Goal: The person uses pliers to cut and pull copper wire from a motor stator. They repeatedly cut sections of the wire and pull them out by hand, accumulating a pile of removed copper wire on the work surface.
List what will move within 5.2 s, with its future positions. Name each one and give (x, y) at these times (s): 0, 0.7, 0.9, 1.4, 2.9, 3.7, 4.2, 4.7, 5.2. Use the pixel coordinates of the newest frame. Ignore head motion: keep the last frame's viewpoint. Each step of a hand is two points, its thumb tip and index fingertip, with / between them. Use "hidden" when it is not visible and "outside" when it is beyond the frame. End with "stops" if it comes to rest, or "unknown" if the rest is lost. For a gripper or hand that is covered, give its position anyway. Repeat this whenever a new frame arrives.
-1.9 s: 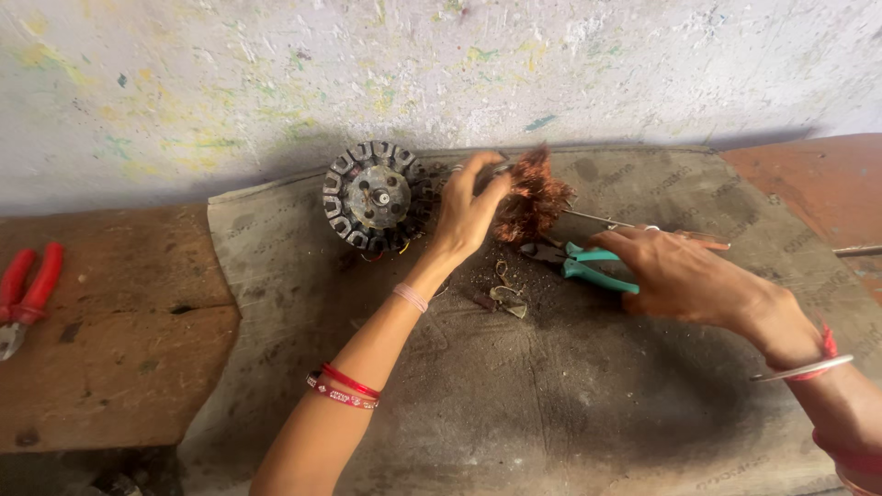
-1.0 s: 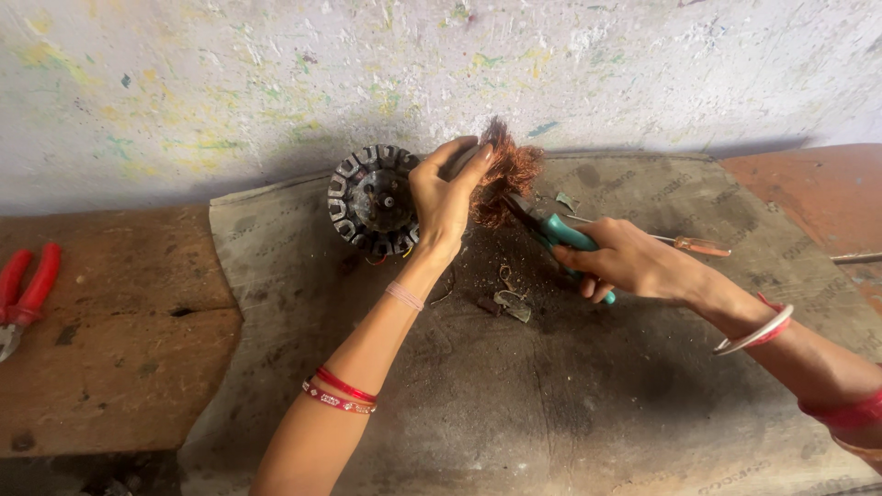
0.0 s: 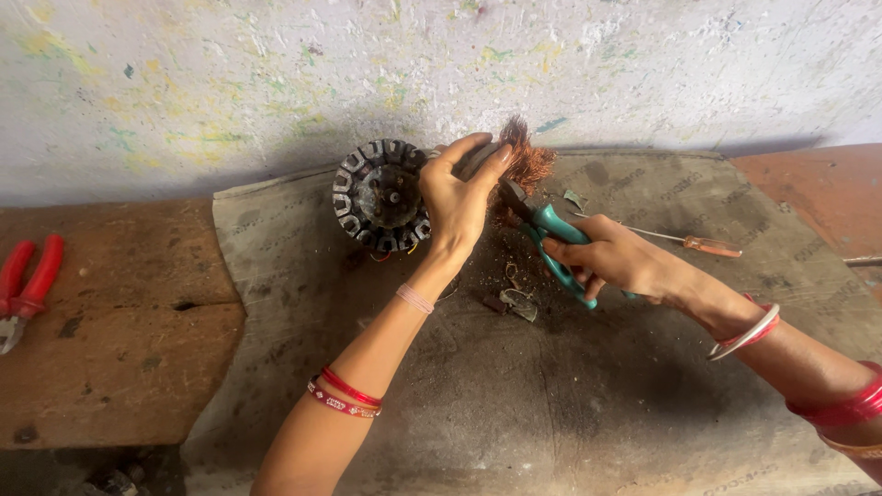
teal-handled cutting pliers: (550, 230) (548, 240) (552, 243) (554, 242) (553, 247) (586, 247) (576, 274) stops
stator with frayed copper wire: (507, 169) (512, 173) (516, 176) (516, 179) (513, 177) (512, 193) stops
left hand: (505, 155)/(493, 138) (516, 165)/(504, 146) (516, 166)/(508, 147) (511, 163)/(504, 135) (515, 157)/(505, 143) (510, 171)/(508, 163) (508, 174)/(507, 167) (510, 171)/(509, 164) (516, 170)/(518, 164)
right hand: (547, 245)/(562, 268) (534, 281)/(561, 288) (538, 281)/(558, 289) (544, 271)/(558, 288) (540, 271)/(546, 282) (585, 250)/(619, 232) (535, 214)/(540, 177) (531, 199)/(526, 163) (532, 199)/(525, 163)

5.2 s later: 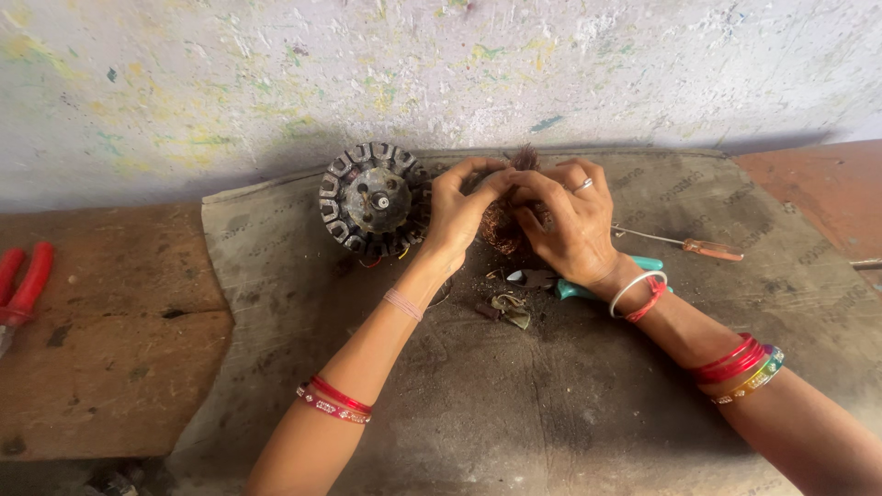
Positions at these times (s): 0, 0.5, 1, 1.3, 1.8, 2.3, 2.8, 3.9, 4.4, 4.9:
stator with frayed copper wire: (504, 204) (507, 205) (513, 201) (515, 202) (515, 203) (520, 193) (525, 196) stops
left hand: (509, 178)/(510, 171) (514, 183)/(511, 171) (512, 177)/(511, 169) (515, 180)/(511, 173) (511, 182)/(512, 177) (531, 216)/(507, 161) (515, 197)/(510, 152) (500, 190)/(502, 158) (524, 195)/(511, 159) (506, 190)/(509, 153)
right hand: (523, 207)/(514, 173) (535, 190)/(553, 167) (514, 206)/(563, 137) (521, 195)/(555, 136) (564, 159)/(576, 127) (562, 174)/(577, 132) (561, 172)/(575, 135) (530, 187)/(551, 139) (541, 177)/(560, 135) (540, 182)/(555, 136)

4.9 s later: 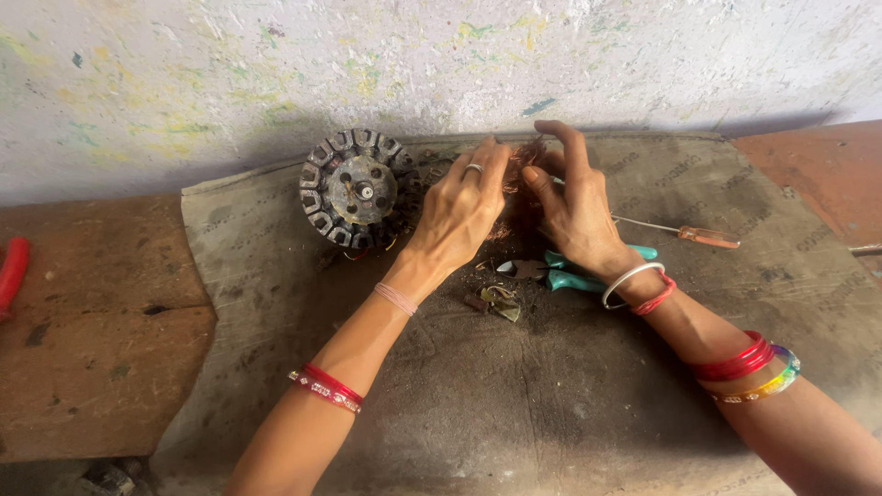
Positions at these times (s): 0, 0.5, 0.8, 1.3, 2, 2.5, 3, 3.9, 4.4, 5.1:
teal-handled cutting pliers: (561, 273) (561, 273) (561, 273) (562, 278) (569, 246) (544, 233) (539, 232) (538, 249) (544, 248) (569, 275)
stator with frayed copper wire: (513, 189) (513, 189) (508, 190) (507, 193) (497, 190) (492, 187) (494, 185) (503, 192) stops
left hand: (495, 180)/(497, 141) (500, 171)/(494, 150) (493, 162)/(496, 148) (497, 175)/(485, 147) (490, 169)/(488, 160) (491, 167)/(485, 158) (493, 168)/(486, 161) (503, 180)/(499, 165) (503, 180)/(503, 166) (488, 167)/(492, 152)
right hand: (529, 171)/(543, 122) (528, 162)/(543, 113) (568, 194)/(560, 191) (622, 304)/(562, 245) (561, 261)/(584, 284) (534, 243)/(555, 269) (528, 238)/(551, 265) (524, 298)/(541, 293) (539, 267)/(537, 286) (540, 226)/(558, 179)

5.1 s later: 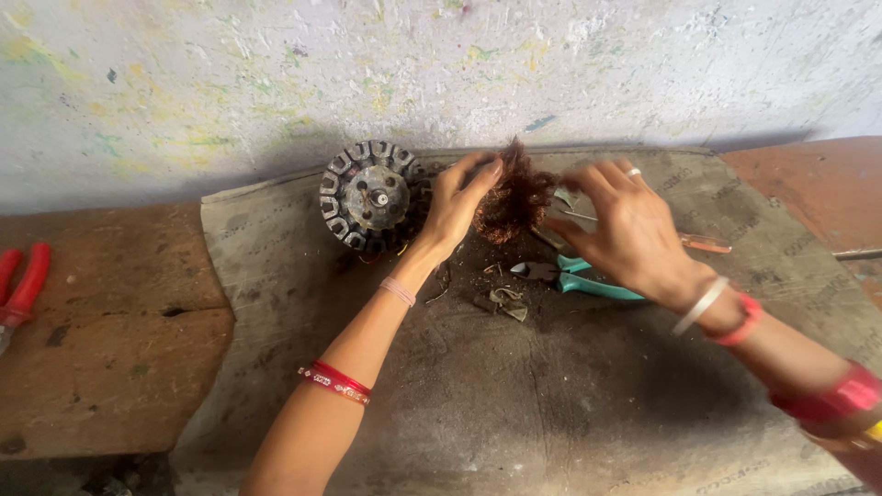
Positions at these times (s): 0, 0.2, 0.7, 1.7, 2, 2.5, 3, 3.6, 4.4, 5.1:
left hand: (497, 170)/(500, 157) (497, 167)/(504, 157) (504, 178)/(512, 165) (504, 185)/(512, 164) (507, 177)/(514, 157) (510, 176)/(515, 161) (512, 175)/(520, 173) (503, 163)/(512, 159) (500, 164)/(508, 156) (530, 188)/(508, 153)
right hand: (548, 222)/(564, 178) (511, 212)/(519, 139) (515, 202)/(519, 141) (520, 199)/(518, 145) (521, 196)/(522, 151) (524, 196)/(528, 146) (552, 170)/(540, 131) (514, 183)/(549, 126) (524, 181)/(550, 122) (544, 171)/(556, 121)

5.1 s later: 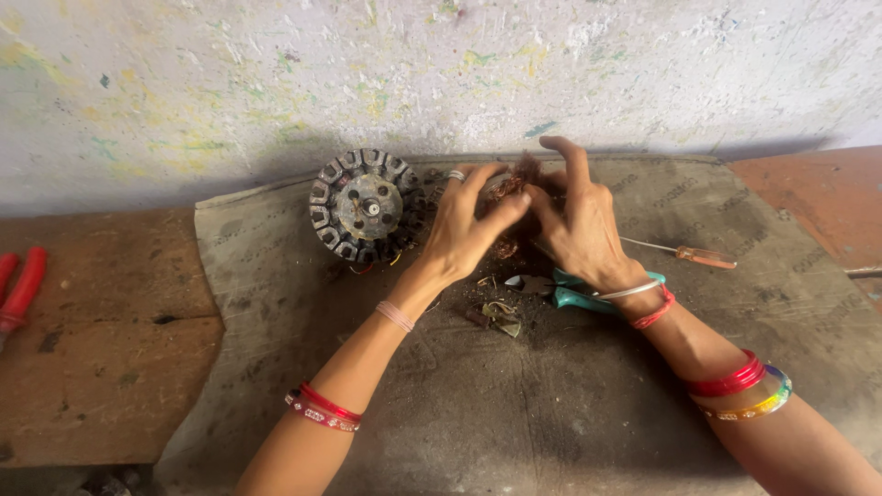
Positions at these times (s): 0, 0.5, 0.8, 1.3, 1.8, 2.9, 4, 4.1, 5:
left hand: (522, 207)/(501, 169) (505, 210)/(498, 161) (500, 206)/(500, 158) (495, 207)/(491, 178) (507, 198)/(493, 169) (503, 200)/(495, 163) (492, 182)/(497, 165) (494, 180)/(498, 164) (504, 220)/(508, 164)
right hand: (538, 189)/(551, 138) (528, 190)/(552, 140) (526, 191)/(547, 145) (522, 191)/(541, 149) (525, 187)/(541, 152) (513, 198)/(530, 180) (535, 193)/(562, 124) (522, 212)/(539, 137) (517, 211)/(524, 138)

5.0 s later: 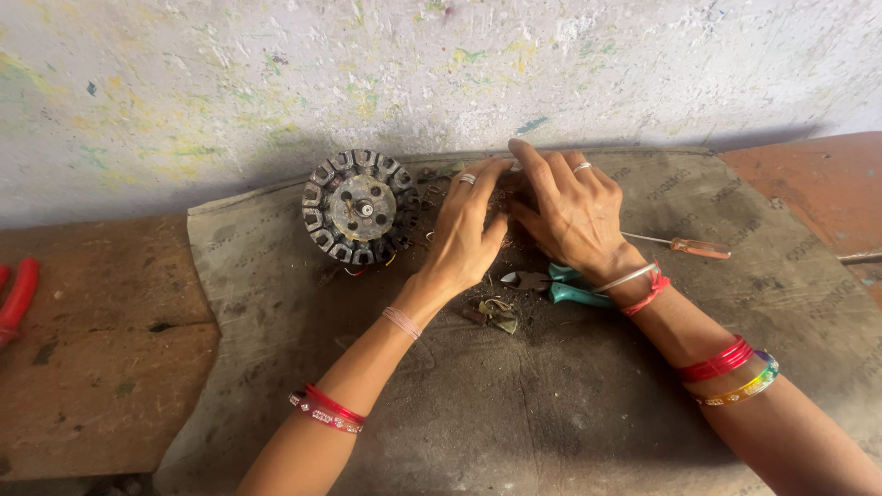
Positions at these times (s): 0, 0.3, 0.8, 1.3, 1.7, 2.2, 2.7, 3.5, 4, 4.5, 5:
teal-handled cutting pliers: (564, 284) (564, 284) (564, 284) (564, 284) (564, 284) (564, 284) (564, 284) (564, 284) (566, 284) (575, 246) (551, 252)
left hand: (499, 217)/(502, 161) (498, 220)/(503, 163) (503, 219)/(503, 162) (493, 186)/(490, 160) (495, 184)/(492, 159) (495, 183)/(493, 160) (500, 186)/(493, 158) (495, 220)/(496, 164) (496, 219)/(493, 167) (502, 204)/(490, 159) (492, 230)/(489, 168)
right hand: (512, 208)/(516, 134) (514, 206)/(514, 139) (512, 200)/(509, 140) (516, 204)/(516, 183) (520, 199)/(515, 184) (521, 201)/(516, 188) (519, 200)/(513, 192) (572, 320)/(549, 259) (596, 288)/(600, 273) (577, 265)/(582, 295) (552, 255)/(559, 281)

